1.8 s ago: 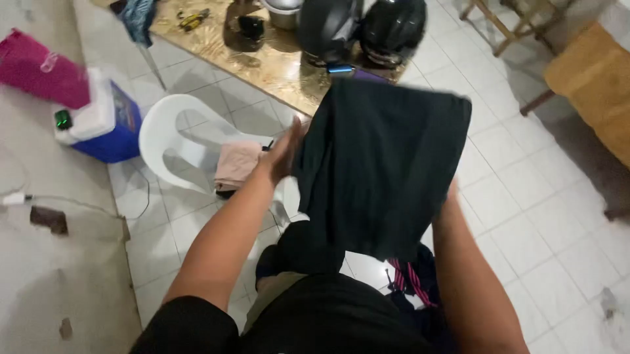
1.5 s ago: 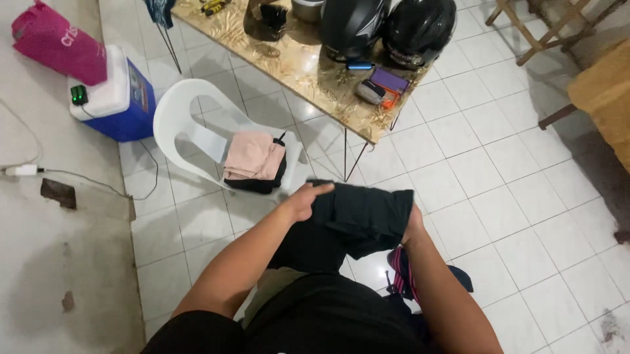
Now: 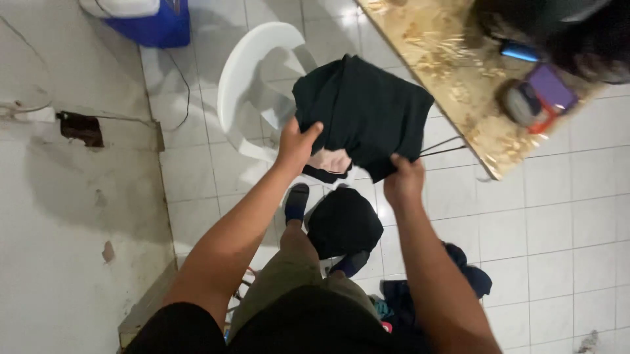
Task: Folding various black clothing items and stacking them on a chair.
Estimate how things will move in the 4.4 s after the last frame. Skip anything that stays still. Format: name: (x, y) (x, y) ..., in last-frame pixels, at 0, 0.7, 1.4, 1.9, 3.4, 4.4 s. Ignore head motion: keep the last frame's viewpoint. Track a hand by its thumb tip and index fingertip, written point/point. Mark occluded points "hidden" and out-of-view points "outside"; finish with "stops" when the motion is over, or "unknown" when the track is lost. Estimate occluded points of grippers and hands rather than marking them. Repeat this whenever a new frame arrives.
dark green-black garment: (362, 113) (333, 74) (362, 235) stops
black shorts: (345, 222) (345, 222) (345, 222) (345, 222) (404, 216) (457, 252)
left hand: (322, 124)/(316, 117) (329, 124)/(323, 98) (339, 127)/(340, 103) (333, 215)/(331, 217) (395, 219)/(398, 208) (445, 275)/(463, 235)
right hand: (393, 155)/(397, 141) (358, 128)/(375, 127) (357, 137)/(373, 118) (378, 222)/(388, 212) (436, 245)/(423, 237) (526, 318)/(521, 281)

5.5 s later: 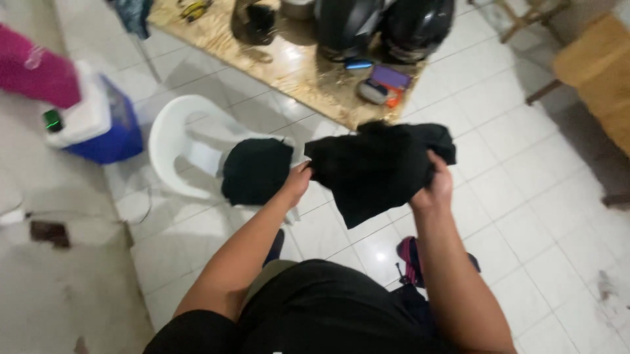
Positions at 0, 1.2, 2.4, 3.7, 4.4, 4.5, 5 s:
black shorts: (379, 169) (348, 177) (353, 180) (407, 185) (358, 182) (357, 176) (363, 153)
left hand: (314, 172)/(317, 165) (340, 176)/(347, 157) (303, 145)/(306, 140) (362, 202)/(361, 191) (302, 156)/(295, 150) (301, 143)/(292, 138) (322, 113)/(315, 105)
right hand: (432, 151)/(418, 139) (368, 177)/(365, 164) (410, 156)/(409, 157) (467, 132)/(474, 134) (442, 182)/(432, 181) (438, 179)/(441, 183) (442, 136)/(449, 144)

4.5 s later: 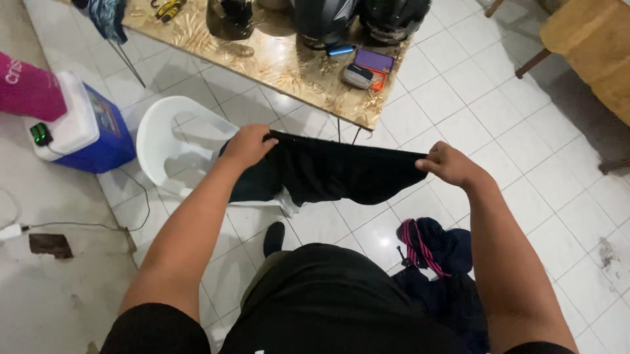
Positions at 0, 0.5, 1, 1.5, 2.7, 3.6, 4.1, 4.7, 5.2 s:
black shorts: (340, 171) (342, 147) (352, 174) (349, 165) (328, 189) (327, 163) (334, 168) (315, 171) (266, 175)
left hand: (277, 145)/(268, 142) (291, 113)/(284, 106) (343, 151)/(341, 117) (331, 143)/(324, 121) (313, 173)/(316, 160) (304, 133)/(305, 133) (309, 147)/(291, 143) (294, 149)/(292, 139) (237, 158)/(233, 149)
right hand: (422, 165)/(426, 167) (418, 120)/(426, 128) (372, 154)/(381, 131) (382, 146)/(389, 138) (357, 167)/(348, 154) (357, 136)/(350, 127) (357, 147)/(354, 140) (339, 160)/(340, 140) (293, 157)/(296, 151)

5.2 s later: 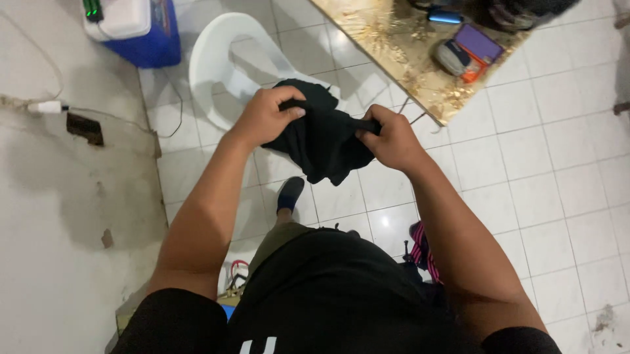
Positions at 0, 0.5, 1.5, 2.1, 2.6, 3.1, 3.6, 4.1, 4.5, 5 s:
black shorts: (327, 143) (269, 77) (281, 88) (282, 67) (296, 78) stops
navy pants with pink stripes: (425, 248) (425, 248) (425, 248) (425, 248) (425, 248) (425, 248) (425, 248) (457, 243) (414, 214) (406, 204)
left hand: (304, 111)/(304, 100) (260, 37)/(258, 33) (269, 107)/(262, 87) (273, 87)/(267, 66) (281, 96)/(284, 76) (374, 161)/(386, 141) (384, 191)/(384, 187) (383, 181)/(389, 174) (380, 195)/(382, 187) (424, 203)/(433, 191)
right hand: (362, 134)/(368, 128) (306, 61)/(311, 53) (295, 115)/(311, 99) (288, 102)/(299, 85) (322, 126)/(338, 112) (380, 178)/(403, 171) (395, 214)/(403, 210) (432, 221)/(435, 222) (416, 206)/(427, 206) (426, 218)/(425, 216)

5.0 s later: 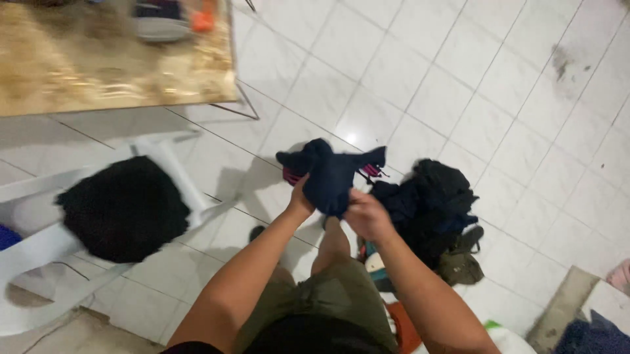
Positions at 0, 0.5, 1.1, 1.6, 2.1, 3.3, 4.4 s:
navy pants with pink stripes: (330, 177) (374, 157) (324, 192) (313, 211) (305, 195) (317, 219) (330, 207)
left hand: (332, 194)/(330, 173) (317, 270)/(325, 247) (248, 294)/(250, 269) (288, 339)/(289, 321) (234, 280)/(237, 274) (227, 300)/(225, 295) (131, 248)/(138, 248)
right hand: (341, 216)/(340, 211) (339, 231)/(337, 215) (329, 251)/(311, 249) (316, 293)/(313, 280) (319, 290)/(314, 285) (324, 345)/(321, 344) (347, 322)/(340, 319)

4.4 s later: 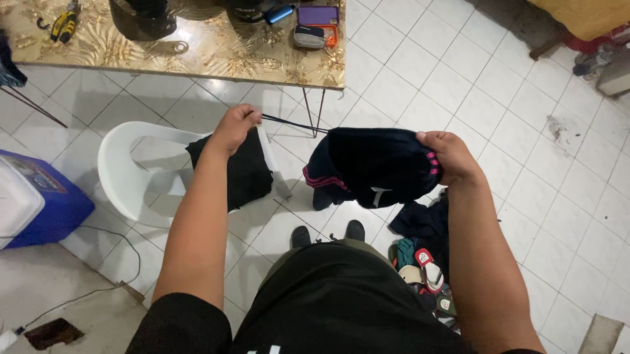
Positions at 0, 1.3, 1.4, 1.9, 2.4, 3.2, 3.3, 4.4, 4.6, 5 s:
navy pants with pink stripes: (374, 167) (346, 155) (346, 153) (349, 152) (372, 135) (371, 147) (372, 148) (386, 172) (430, 144) (399, 171)
left hand: (260, 114)/(262, 118) (280, 132)/(278, 128) (280, 131)/(275, 129) (267, 123)/(260, 116) (357, 106)/(354, 105) (352, 134)/(353, 116) (352, 132)/(352, 115) (362, 149)/(368, 138) (388, 122)/(390, 120) (368, 130)/(392, 149)
right hand: (417, 135)/(410, 144) (441, 146)/(422, 146) (441, 150)/(422, 151) (421, 139)/(425, 141) (407, 107)/(418, 113) (409, 144)/(422, 122) (410, 142)/(424, 125) (430, 173)/(430, 159) (457, 159)/(453, 154) (473, 169)/(431, 153)

